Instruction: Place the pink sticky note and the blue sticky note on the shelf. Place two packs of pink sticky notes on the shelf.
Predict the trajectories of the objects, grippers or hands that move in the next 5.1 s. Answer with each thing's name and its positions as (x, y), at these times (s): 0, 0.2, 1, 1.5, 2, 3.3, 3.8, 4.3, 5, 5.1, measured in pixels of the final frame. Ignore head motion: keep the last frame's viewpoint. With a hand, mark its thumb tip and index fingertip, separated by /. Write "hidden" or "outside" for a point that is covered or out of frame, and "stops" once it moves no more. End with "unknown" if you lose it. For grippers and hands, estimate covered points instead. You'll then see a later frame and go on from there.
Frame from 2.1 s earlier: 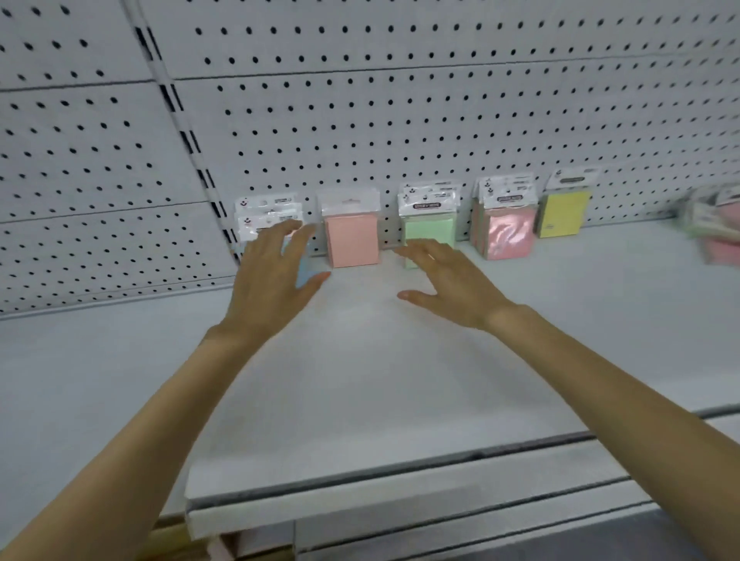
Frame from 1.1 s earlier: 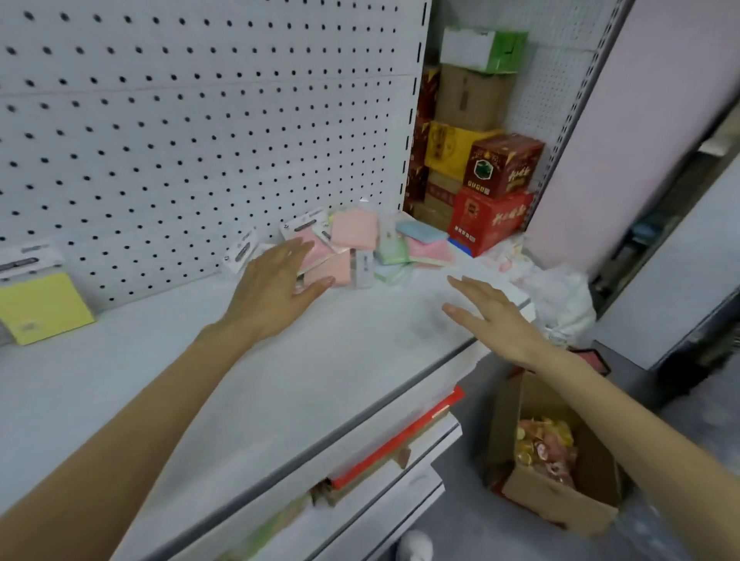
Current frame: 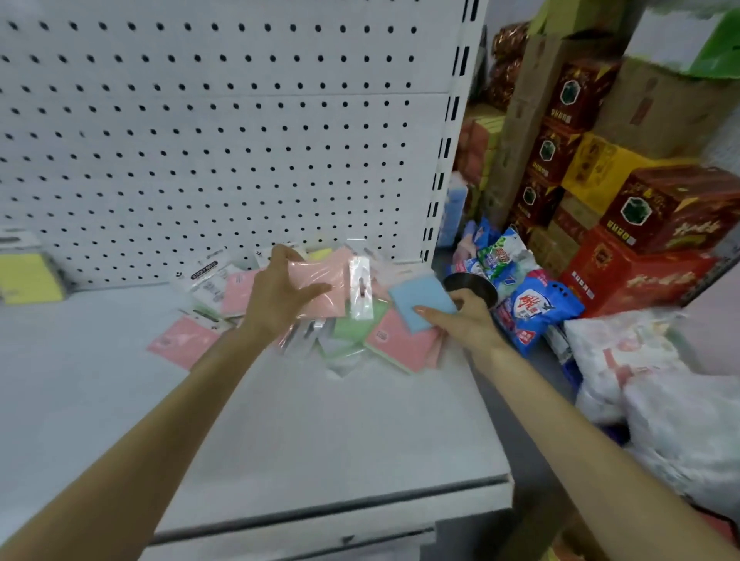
light pink sticky note pack: (324, 287) (312, 303) outside outside outside outside outside stops
blue sticky note pack: (421, 300) (430, 296) (87, 335) outside outside outside stops
left hand: (330, 285)/(300, 261) (307, 296)/(280, 284) outside outside outside outside outside outside outside/(74, 339) (78, 391)/(139, 338)
right hand: (411, 306)/(436, 302) (422, 301)/(445, 297) (59, 362)/(77, 327) outside outside outside outside outside (171, 409)/(213, 365) (238, 408)/(278, 367)

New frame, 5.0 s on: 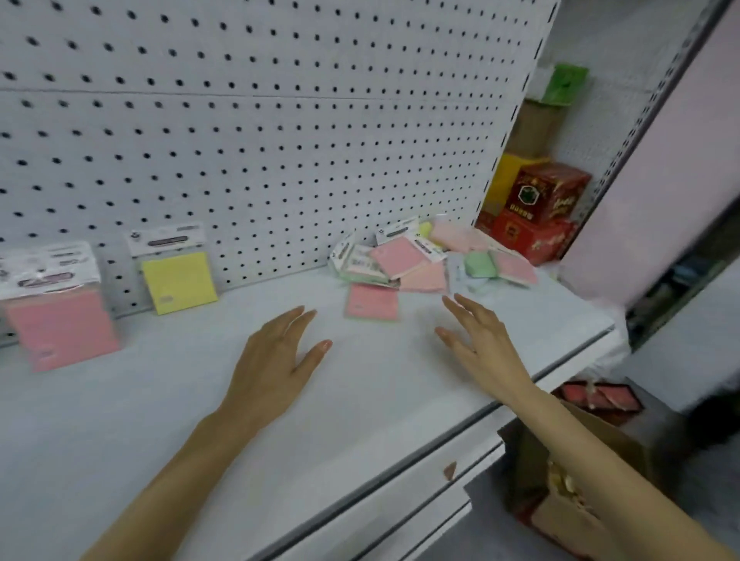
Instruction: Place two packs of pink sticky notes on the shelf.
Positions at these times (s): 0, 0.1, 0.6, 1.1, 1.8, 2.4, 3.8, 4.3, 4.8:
pink sticky note pack with printed header: (372, 302) (372, 302) (365, 319) (322, 377) (316, 374) (250, 386) outside outside (128, 333)
pink sticky note pack with printed header: (399, 256) (399, 256) (395, 258) (400, 328) (400, 349) (405, 345) outside outside outside
left hand: (326, 345)/(313, 308) (377, 330)/(353, 301) (388, 339)/(365, 320) (317, 368)/(299, 348) (349, 375)/(297, 352) (266, 372)/(235, 372) outside outside (23, 370)/(7, 340)
right hand: (438, 330)/(444, 297) (474, 321)/(476, 293) (416, 275)/(410, 249) (434, 345)/(407, 330) (405, 352)/(409, 308) (393, 356)/(434, 338) (65, 341)/(76, 311) (85, 326)/(104, 310) (108, 344)/(113, 330)

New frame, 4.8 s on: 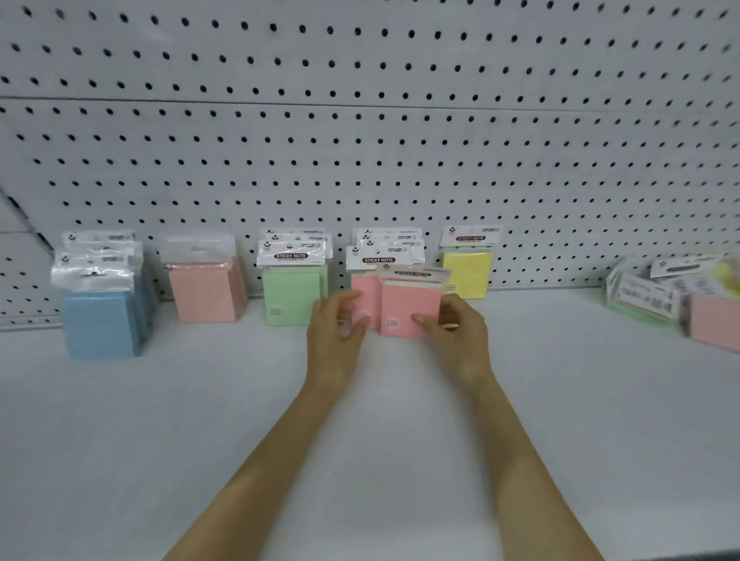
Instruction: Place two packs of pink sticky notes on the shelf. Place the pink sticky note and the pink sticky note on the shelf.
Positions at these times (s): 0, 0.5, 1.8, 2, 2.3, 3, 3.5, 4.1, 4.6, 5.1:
pink sticky note pack with printed header: (410, 308) (403, 303) hidden hidden hidden (381, 300) (381, 300) hidden hidden hidden
light pink sticky note pack: (715, 320) (715, 320) (715, 320) (712, 325) (683, 327) (704, 330) (372, 380) (289, 367) (252, 339) (212, 296)
pink sticky note pack with printed header: outside outside outside outside outside outside (509, 355) (388, 307) (383, 306) (390, 303)
left hand: (364, 320)/(361, 295) (363, 317)/(349, 291) (738, 328)/(703, 286) outside/(703, 293) (726, 337)/(693, 291) (727, 326)/(718, 320) (381, 392)/(360, 359) (277, 383)/(259, 359) (235, 357)/(221, 325) (199, 319)/(178, 275)
right hand: (415, 316)/(422, 306) (407, 308)/(430, 296) outside outside outside outside (515, 360)/(529, 312) (388, 316)/(415, 284) (380, 318)/(401, 275) (338, 329)/(349, 284)

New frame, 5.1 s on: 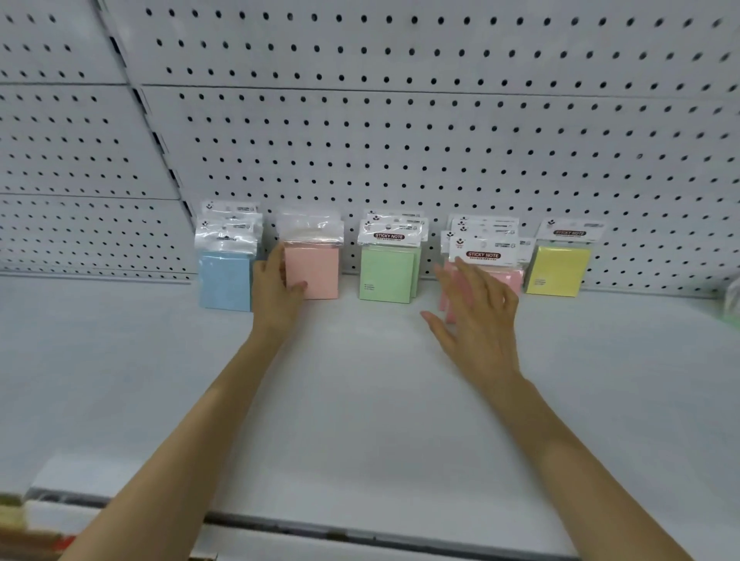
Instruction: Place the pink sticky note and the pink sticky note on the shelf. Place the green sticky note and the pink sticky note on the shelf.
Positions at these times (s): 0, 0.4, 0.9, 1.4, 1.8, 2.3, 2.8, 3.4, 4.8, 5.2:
green sticky note pack with printed header: outside outside outside outside outside outside outside outside (673, 362) (565, 364)
left hand: (302, 287)/(287, 246) (304, 290)/(275, 241) (284, 289)/(268, 253) (252, 316)/(228, 294) (322, 290)/(296, 256) (704, 327)/(650, 277) outside outside (716, 349)/outside (604, 381)/(589, 351)
right hand: (430, 307)/(445, 266) (428, 307)/(446, 263) (427, 309)/(443, 264) (425, 313)/(439, 269) (477, 315)/(488, 272) outside outside outside outside outside

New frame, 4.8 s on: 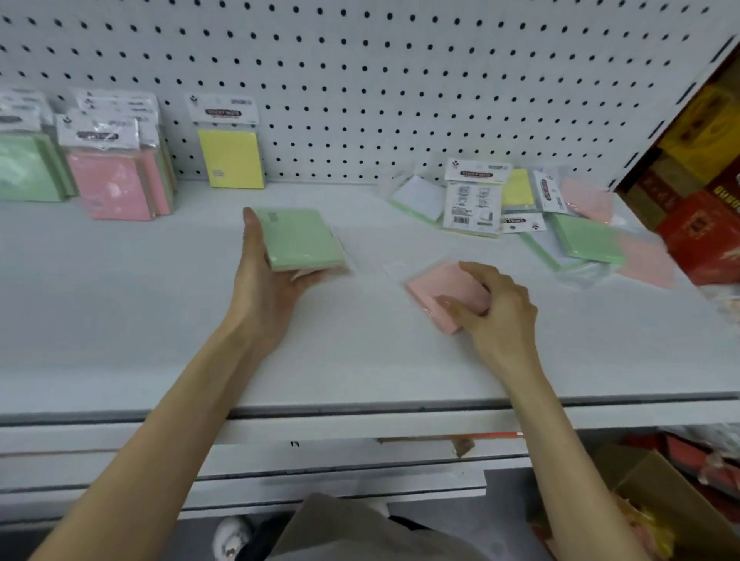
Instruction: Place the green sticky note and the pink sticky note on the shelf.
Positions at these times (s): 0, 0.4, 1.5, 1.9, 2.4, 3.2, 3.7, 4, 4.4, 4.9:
green sticky note pack with printed header: (298, 239) (206, 251) outside outside outside outside (18, 182) (13, 174) (53, 173) (45, 171)
light pink sticky note pack: (446, 294) (321, 294) (4, 223) outside outside outside stops
left hand: (253, 211)/(306, 214) (186, 257)/(169, 228) outside outside outside outside outside outside outside outside
right hand: (440, 298)/(460, 264) (333, 293)/(340, 255) (77, 232)/(78, 218) outside outside outside (14, 188)/outside (18, 183)/outside (27, 188)/(41, 133) (11, 189)/(23, 141)

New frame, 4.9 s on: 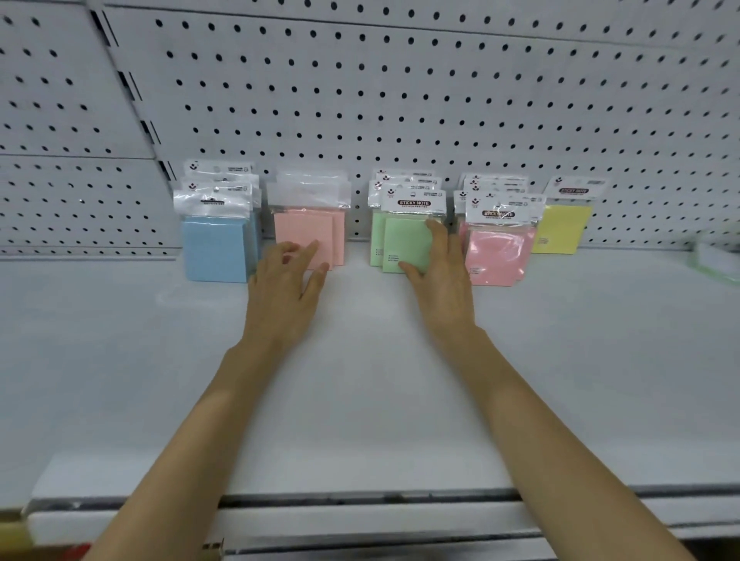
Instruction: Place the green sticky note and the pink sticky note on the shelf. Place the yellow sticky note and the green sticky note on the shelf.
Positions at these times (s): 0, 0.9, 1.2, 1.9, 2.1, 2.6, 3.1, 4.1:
green sticky note pack with printed header: (409, 241) hidden hidden hidden hidden hidden hidden (434, 241)
yellow sticky note pack: outside outside outside outside outside outside outside (339, 314)
green sticky note pack with clear header: outside outside outside outside outside outside outside (482, 310)
left hand: (322, 265)/(317, 244) outside/(727, 262) outside outside outside outside outside (347, 315)/(338, 278)
right hand: (408, 259)/(429, 219) outside outside outside outside outside outside (476, 330)/(498, 270)

